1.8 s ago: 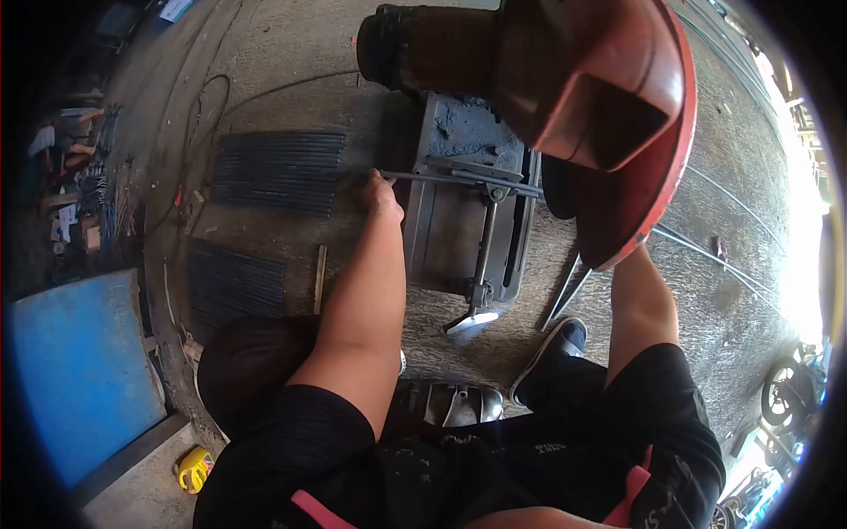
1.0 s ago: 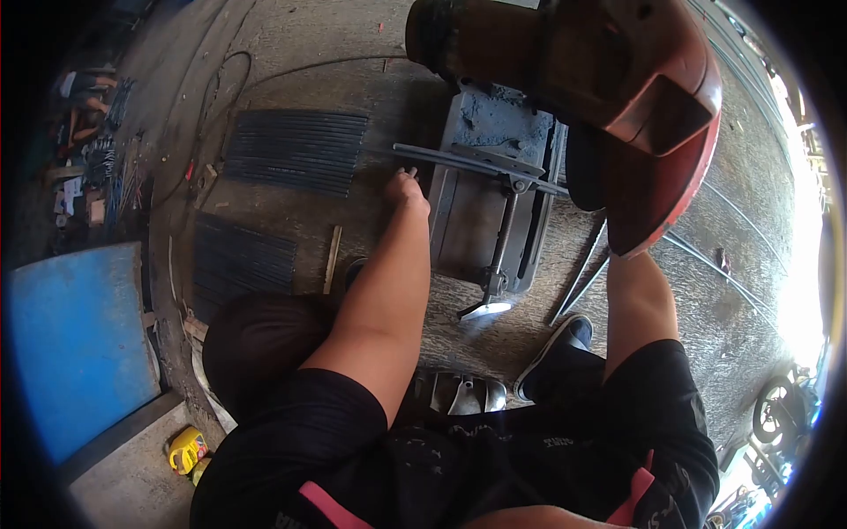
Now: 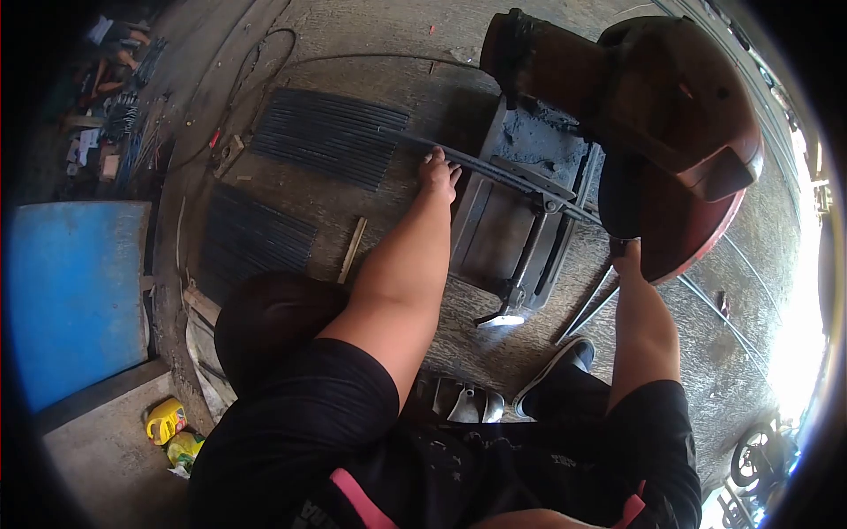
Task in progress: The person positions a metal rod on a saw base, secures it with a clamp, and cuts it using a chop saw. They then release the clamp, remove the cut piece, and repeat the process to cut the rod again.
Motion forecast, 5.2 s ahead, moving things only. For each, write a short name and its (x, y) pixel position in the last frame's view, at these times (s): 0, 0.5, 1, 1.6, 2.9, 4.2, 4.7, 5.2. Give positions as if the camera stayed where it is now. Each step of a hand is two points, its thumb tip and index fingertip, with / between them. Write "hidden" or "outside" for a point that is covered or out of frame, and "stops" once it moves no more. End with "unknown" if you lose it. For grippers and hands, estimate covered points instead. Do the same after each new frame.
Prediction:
bunch of long steel rods: (580, 213) (584, 213) (576, 210) (572, 209) (595, 220) (588, 217) stops
short steel rod: (447, 164) (438, 157) (460, 162) (470, 164) (479, 169) stops
left hand: (435, 147)/(438, 149) (427, 139)/(429, 143) (420, 140)/(431, 140) (417, 141)/(421, 139) (423, 142)/(432, 151) (428, 139)/(432, 146) (428, 135)/(429, 144) (424, 135)/(428, 132)
right hand: (627, 226)/(625, 228) (629, 227)/(627, 223) (636, 231)/(631, 229) (625, 228)/(617, 227) (756, 171)/(736, 161) (674, 224)/(672, 221) (618, 219)/(611, 221) (622, 207)/(614, 210)

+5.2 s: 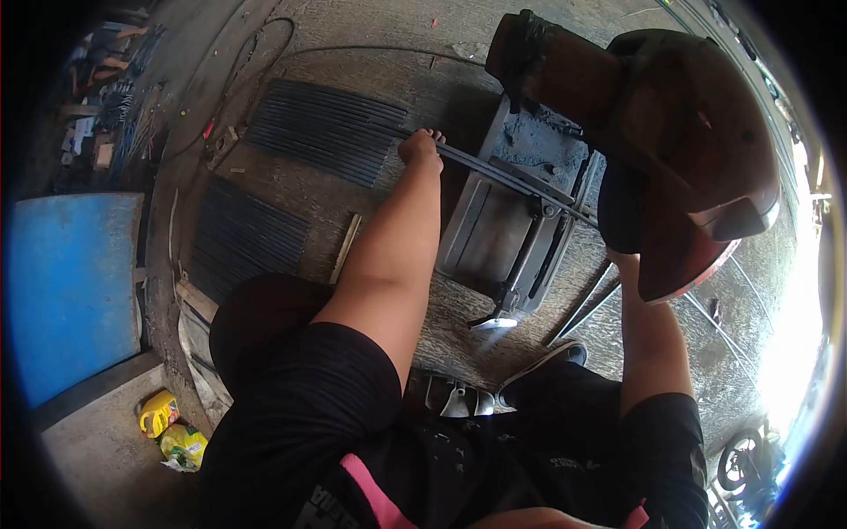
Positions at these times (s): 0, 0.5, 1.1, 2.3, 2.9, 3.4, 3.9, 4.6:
red chop saw: (668, 132) (668, 132) (657, 149) (591, 222) (590, 221) (590, 220) (580, 223) (581, 226)
bunch of long steel rods: (582, 218) (581, 217) (608, 226) (676, 293) (673, 294) (672, 290) (664, 283) (664, 286)
right hand: (620, 212)/(611, 215) (624, 210)/(613, 214) (741, 148)/(724, 139) (613, 303)/(671, 271) (612, 303)/(668, 270) (610, 305)/(667, 274) (600, 307)/(649, 280) (602, 304)/(651, 277)

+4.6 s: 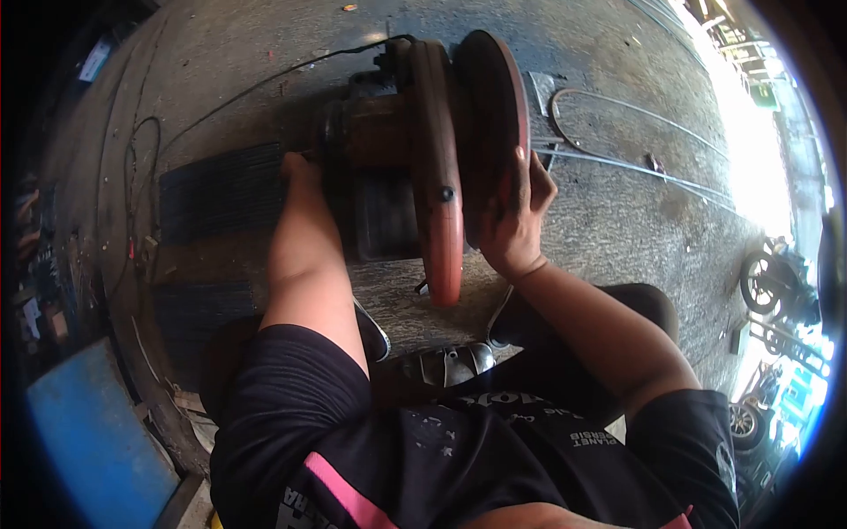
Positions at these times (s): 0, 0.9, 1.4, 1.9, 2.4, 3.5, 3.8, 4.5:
bunch of long steel rods: (551, 152) (552, 154) (549, 152) (551, 152) (547, 152) (563, 163) (561, 179) (561, 179)
left hand: (296, 153)/(299, 149) (295, 154)/(296, 149) (285, 156)/(286, 151) (293, 153)/(293, 148) (294, 152)/(295, 148) (286, 154)/(297, 151) (291, 155)/(299, 163) (342, 183)/(341, 187)

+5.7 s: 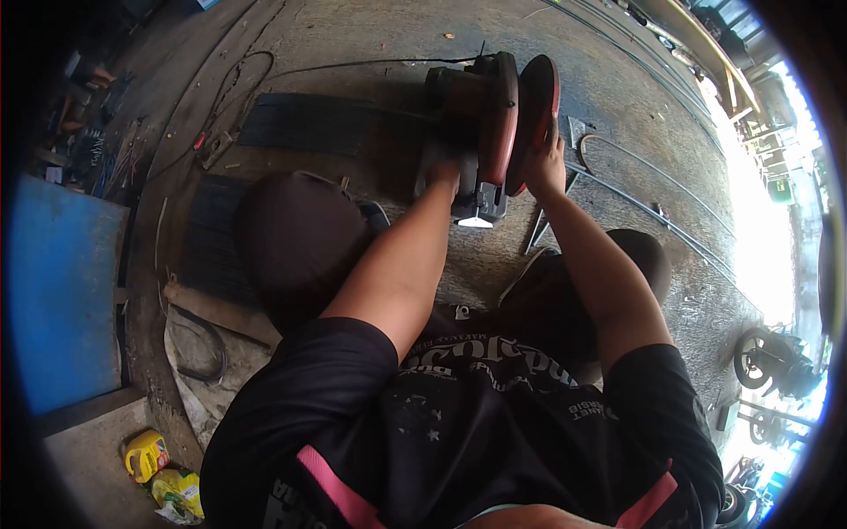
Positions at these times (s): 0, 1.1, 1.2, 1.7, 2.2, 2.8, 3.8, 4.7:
short steel rod: (410, 115) (410, 115) (410, 115) (407, 114) (403, 117) (362, 130) (362, 171) hidden
left hand: (449, 164)/(450, 168) (400, 164)/(402, 174) (385, 148)/(386, 158) (371, 103)/(373, 120) (374, 105)/(375, 121) (307, 121)/(314, 138) (367, 172)/(371, 182) (461, 200)/(473, 202)
right hand: (529, 143)/(556, 115) (420, 201)/(426, 207) (406, 192)/(413, 197) (410, 126)/(408, 141) (411, 118)/(401, 127) (391, 126)/(384, 130) (395, 196)/(402, 194) (477, 213)/(474, 202)

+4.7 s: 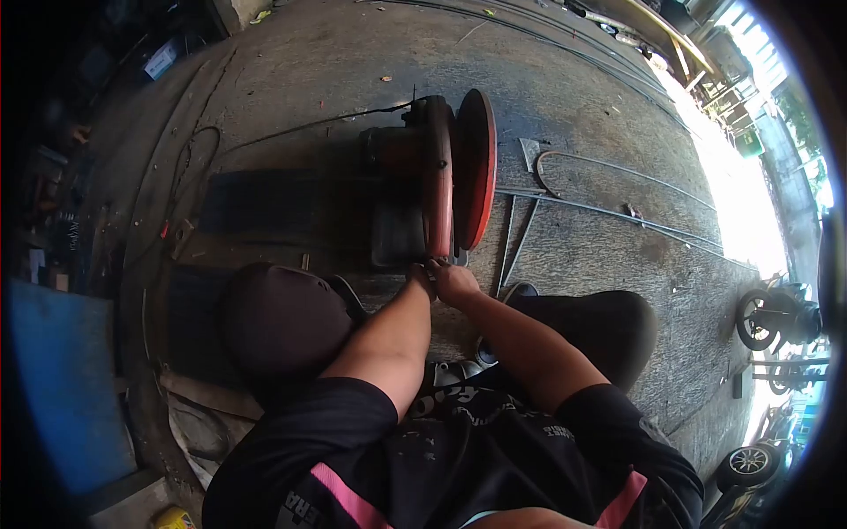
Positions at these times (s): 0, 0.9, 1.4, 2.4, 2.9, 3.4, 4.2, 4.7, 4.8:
metal vise clamp with screw handle: (434, 268) (428, 275) stops
left hand: (421, 258)/(434, 257) (405, 265)/(415, 266) (421, 273)/(432, 278) (438, 273)/(446, 286) (421, 278)/(434, 272) (424, 281)/(429, 277) (429, 272)/(429, 280) (436, 282)/(430, 282) (436, 284)/(431, 282)
right hand: (434, 277)/(429, 265) (443, 275)/(444, 273) (425, 270)/(439, 271) (416, 268)/(425, 283) (434, 271)/(431, 282) (426, 279)/(437, 273) (433, 289)/(433, 278) (439, 277)/(444, 269) (439, 278)/(444, 270)

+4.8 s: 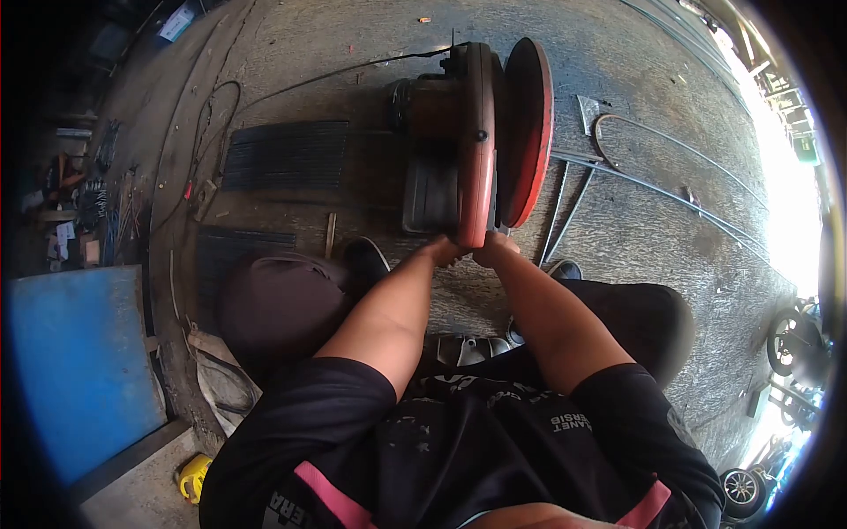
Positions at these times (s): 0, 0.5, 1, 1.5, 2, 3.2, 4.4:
red chop saw: (484, 132) (484, 132) (484, 132) (484, 132) (484, 132) (507, 40) (485, 124)
left hand: (472, 256)/(467, 251) (472, 247)/(465, 239) (485, 247)/(460, 213) (477, 246)/(445, 231) (455, 225)/(448, 222) outside (498, 187)/(479, 183)
right hand: (475, 253)/(481, 242) (481, 251)/(486, 248) (481, 250)/(485, 248) (479, 254)/(487, 255) (494, 241)/(503, 249) outside (526, 142)/(561, 114)

